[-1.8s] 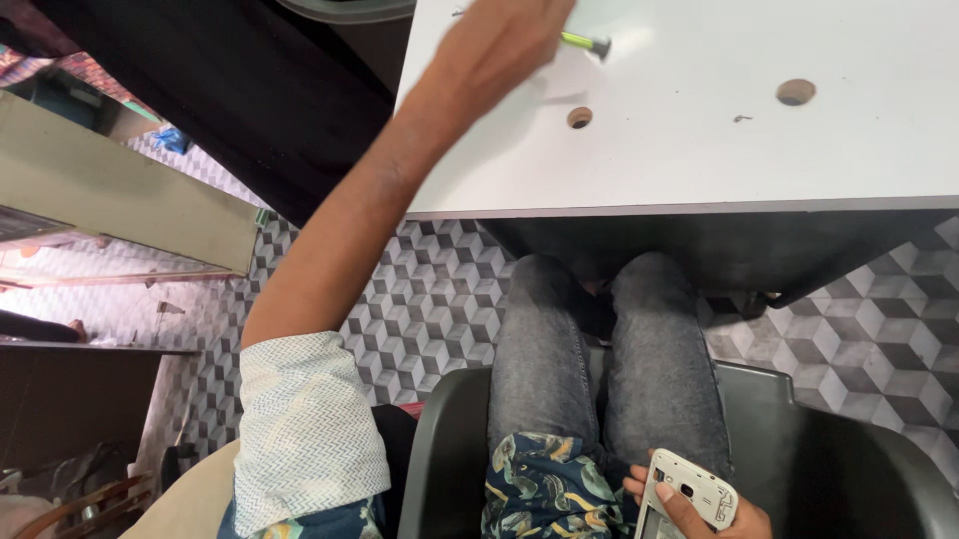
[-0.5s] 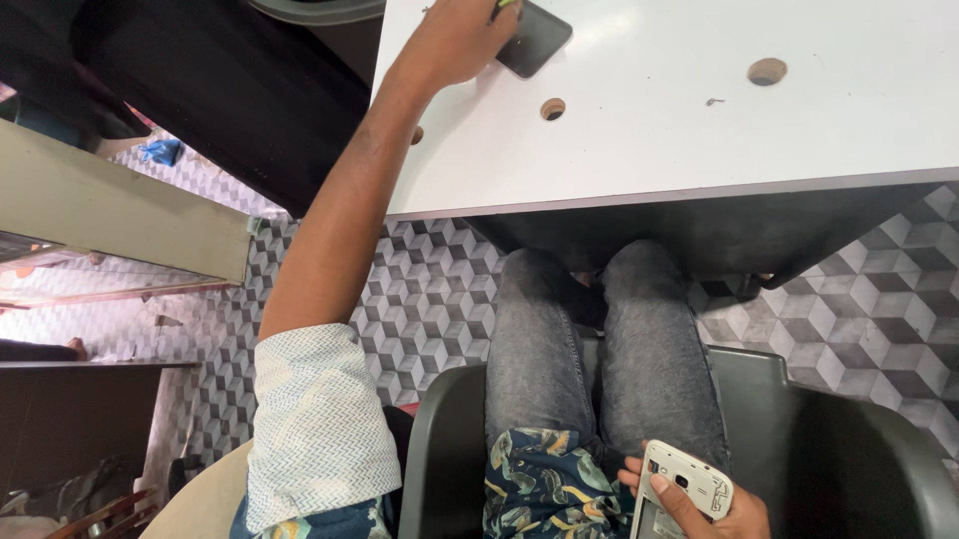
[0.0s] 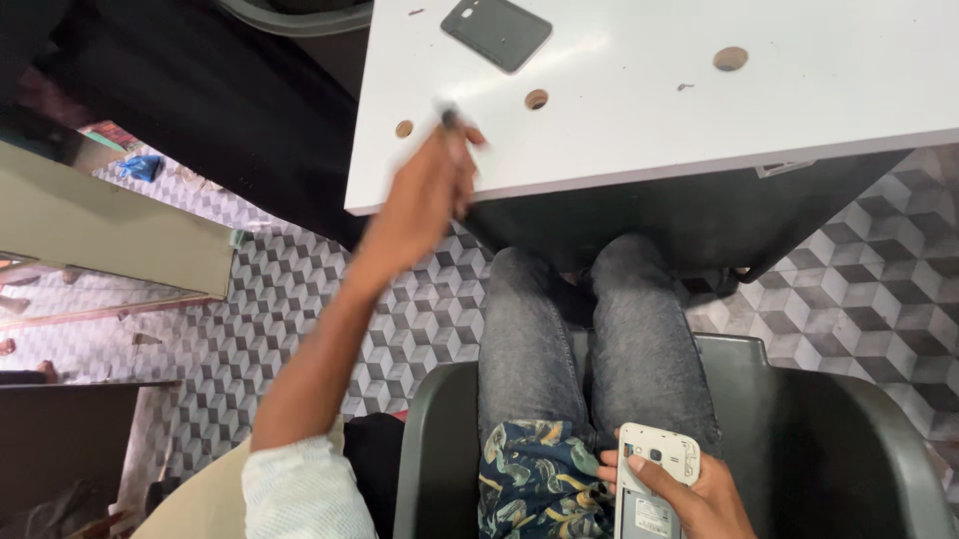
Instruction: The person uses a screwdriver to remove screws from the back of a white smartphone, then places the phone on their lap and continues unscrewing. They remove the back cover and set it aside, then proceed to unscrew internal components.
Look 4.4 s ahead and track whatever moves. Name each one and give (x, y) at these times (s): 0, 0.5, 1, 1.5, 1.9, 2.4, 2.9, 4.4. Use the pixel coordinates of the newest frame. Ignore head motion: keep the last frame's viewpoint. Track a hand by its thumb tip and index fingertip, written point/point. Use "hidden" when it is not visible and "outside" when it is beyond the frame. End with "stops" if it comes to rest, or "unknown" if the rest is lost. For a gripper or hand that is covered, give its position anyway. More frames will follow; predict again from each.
white smartphone: (655, 488) (666, 510) (659, 519) (661, 523) (644, 511) (641, 508) (639, 512) (634, 519)
green and black screwdriver: (453, 135) (576, 428) (575, 406) (565, 410) (558, 422) (536, 426) (554, 428) (599, 485)
left hand: (458, 149)/(479, 149) (583, 446)/(572, 368) (580, 418)/(549, 362) (567, 420)/(526, 373) (563, 430)/(520, 391) (550, 438)/(494, 399) (566, 439)/(510, 396) (616, 496)/(565, 476)
right hand: (638, 454)/(630, 441) (642, 469)/(632, 457) (635, 482)/(623, 456) (643, 489)/(626, 454) (628, 480)/(613, 447) (629, 484)/(609, 455) (624, 484)/(604, 455) (618, 491)/(607, 470)

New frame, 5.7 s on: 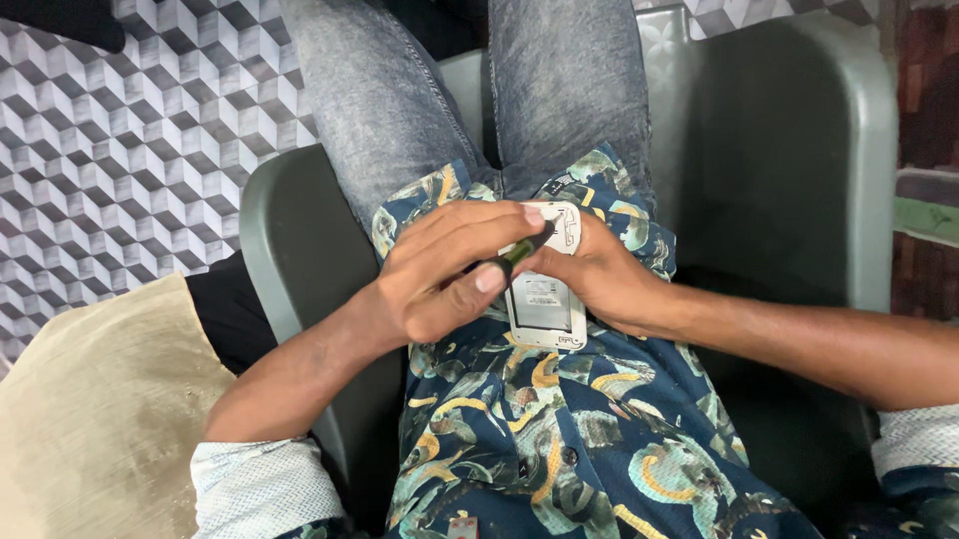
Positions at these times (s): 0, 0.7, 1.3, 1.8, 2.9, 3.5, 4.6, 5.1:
green and black screwdriver: (524, 249) (522, 255) (528, 245) (525, 267) (528, 262) (527, 264) (523, 275) (520, 285)
left hand: (503, 267)/(518, 229) (498, 288)/(525, 228) (542, 273)/(528, 223) (539, 268)/(529, 232) (519, 313)/(540, 235) (521, 315)/(538, 245) (523, 308)/(538, 236) (490, 326)/(518, 251)
right hand: (523, 256)/(505, 237) (523, 261)/(505, 249) (526, 265)/(504, 248) (522, 267)/(503, 244) (525, 270)/(503, 251) (523, 275)/(503, 257) (528, 275)/(505, 254) (528, 271)/(500, 230)

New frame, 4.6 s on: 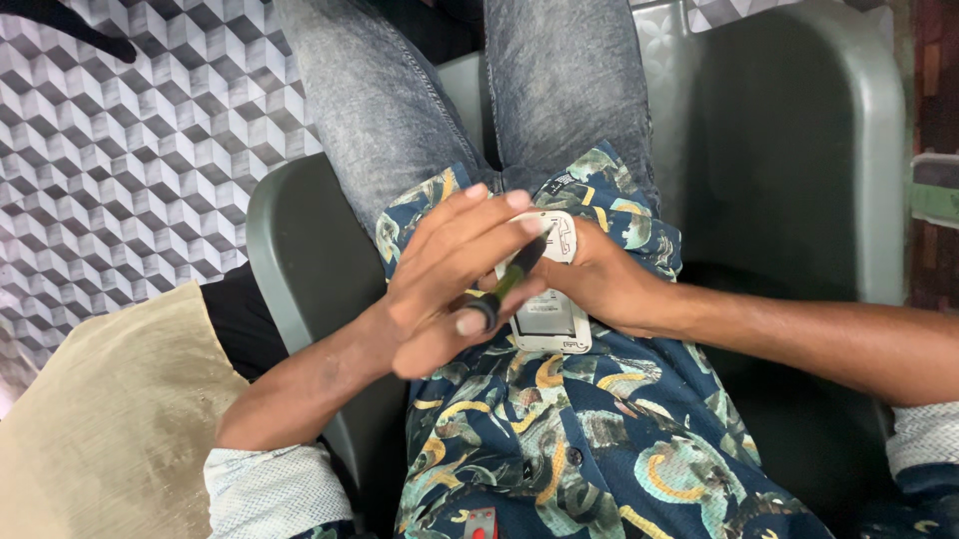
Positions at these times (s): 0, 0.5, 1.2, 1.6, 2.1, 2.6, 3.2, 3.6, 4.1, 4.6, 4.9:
green and black screwdriver: (514, 274) (513, 284) (505, 292) (506, 291) (501, 294) (501, 294) (500, 294) (499, 297) (499, 285) (491, 287) (490, 287)
left hand: (516, 308)/(527, 233) (486, 327)/(509, 250) (472, 343)/(504, 267) (492, 327)/(507, 256) (463, 347)/(503, 250) (465, 346)/(503, 250) (462, 351)/(503, 249) (460, 350)/(500, 253) (455, 335)/(501, 246) (437, 326)/(498, 248) (435, 327)/(496, 249)
right hand: (526, 273)/(502, 253) (525, 269)/(495, 229) (523, 275)/(491, 225) (520, 274)/(490, 226) stops

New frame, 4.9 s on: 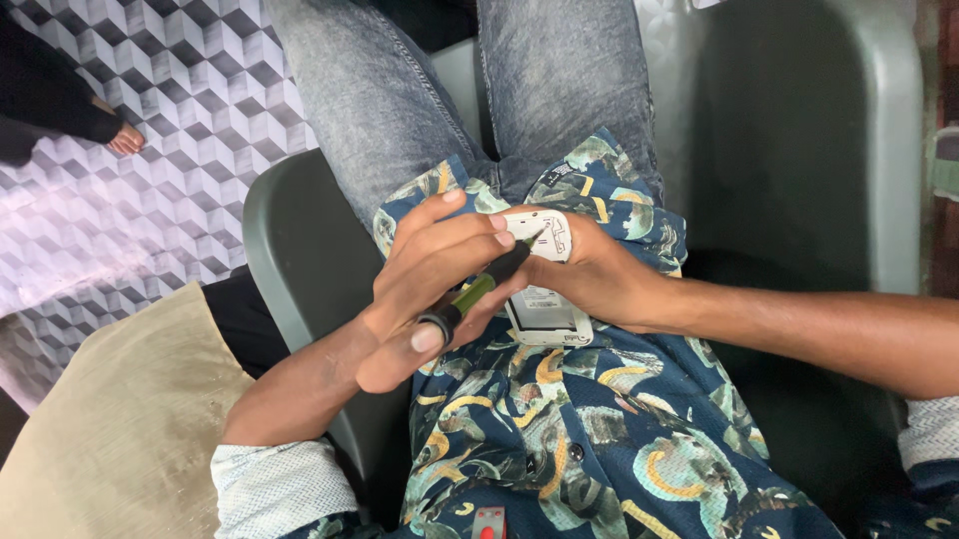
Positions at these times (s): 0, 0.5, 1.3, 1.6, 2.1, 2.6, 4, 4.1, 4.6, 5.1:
white smartphone: (542, 277) (540, 278) (540, 278) (540, 279) (534, 283) (517, 265) (499, 255) stops
green and black screwdriver: (485, 281) (486, 282) (487, 281) (485, 287) (450, 287) (52, 53) outside outside outside outside
left hand: (429, 323)/(492, 243) (435, 327)/(493, 243) (436, 327)/(491, 240) (428, 330)/(490, 244) (492, 273)/(467, 247) (159, 35)/outside unknown
right hand: (522, 269)/(487, 226) (518, 270)/(485, 228) (517, 269)/(483, 227) (518, 272)/(483, 229) (505, 271)/(482, 239) (487, 242)/(460, 223) (464, 228)/(444, 217) stops

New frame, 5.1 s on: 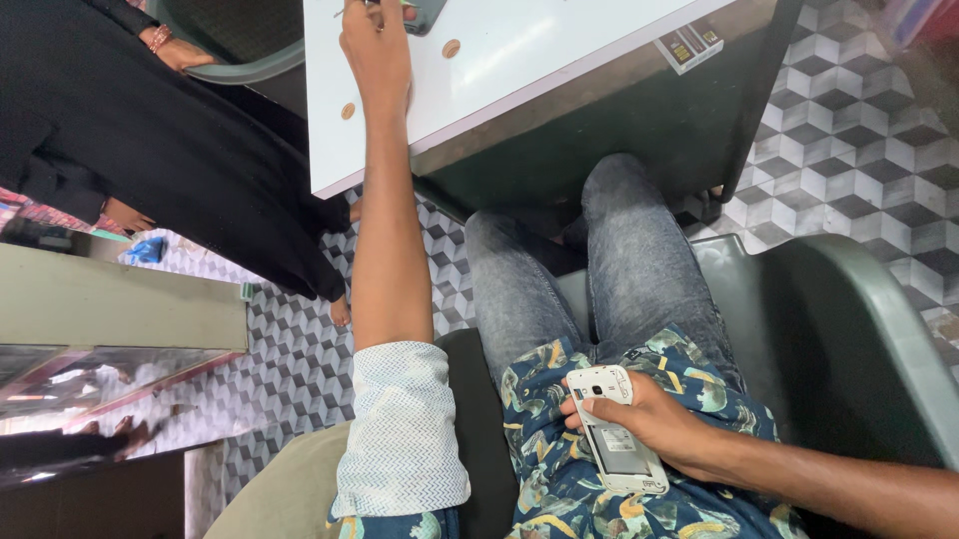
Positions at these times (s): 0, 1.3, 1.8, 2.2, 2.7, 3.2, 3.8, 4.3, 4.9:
white smartphone: (616, 430) (619, 433) (619, 436) (615, 425) (629, 395) (628, 400) stops
green and black screwdriver: (382, 4) (396, 21) (429, 126) (458, 218) (499, 348) (519, 369) (524, 402) (526, 403) (516, 402)
left hand: outside/(392, 3) outside/(384, 9) (370, 10)/(376, 11) unknown
right hand: (588, 400)/(574, 393) (592, 405)/(577, 394) (592, 407)/(576, 396) (594, 415)/(570, 389) (616, 381)/(603, 345) (647, 380)/(604, 356) (633, 408)/(612, 358) (621, 403)/(611, 365) (619, 399)/(604, 367)

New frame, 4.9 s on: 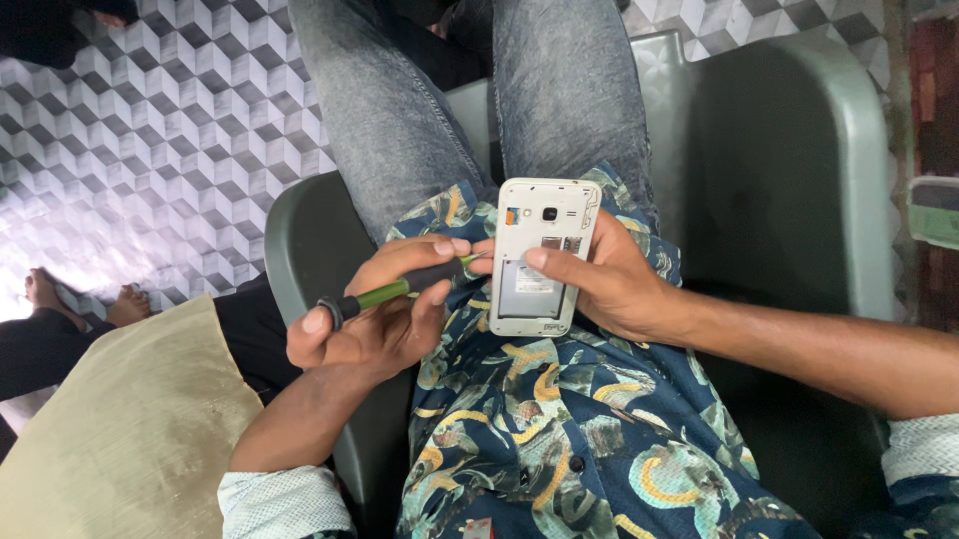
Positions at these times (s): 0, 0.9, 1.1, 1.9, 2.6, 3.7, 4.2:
white smartphone: (542, 258) (546, 261) (548, 261) (547, 263) (547, 265) (581, 246) hidden
green and black screwdriver: (408, 283) (443, 312) (444, 315) (472, 317) (459, 301) (503, 289) hidden
left hand: (432, 305)/(399, 258) (472, 314)/(454, 296) (396, 346)/(470, 274) (450, 358)/(472, 269) (481, 322)/(482, 284) (508, 305)/(511, 282) (521, 285)/(509, 258)
right hand: (535, 253)/(512, 215) (534, 257)/(520, 219) (534, 257)/(522, 218) (532, 258)/(519, 216) (536, 256)/(522, 219) (568, 245)/(554, 213) unknown

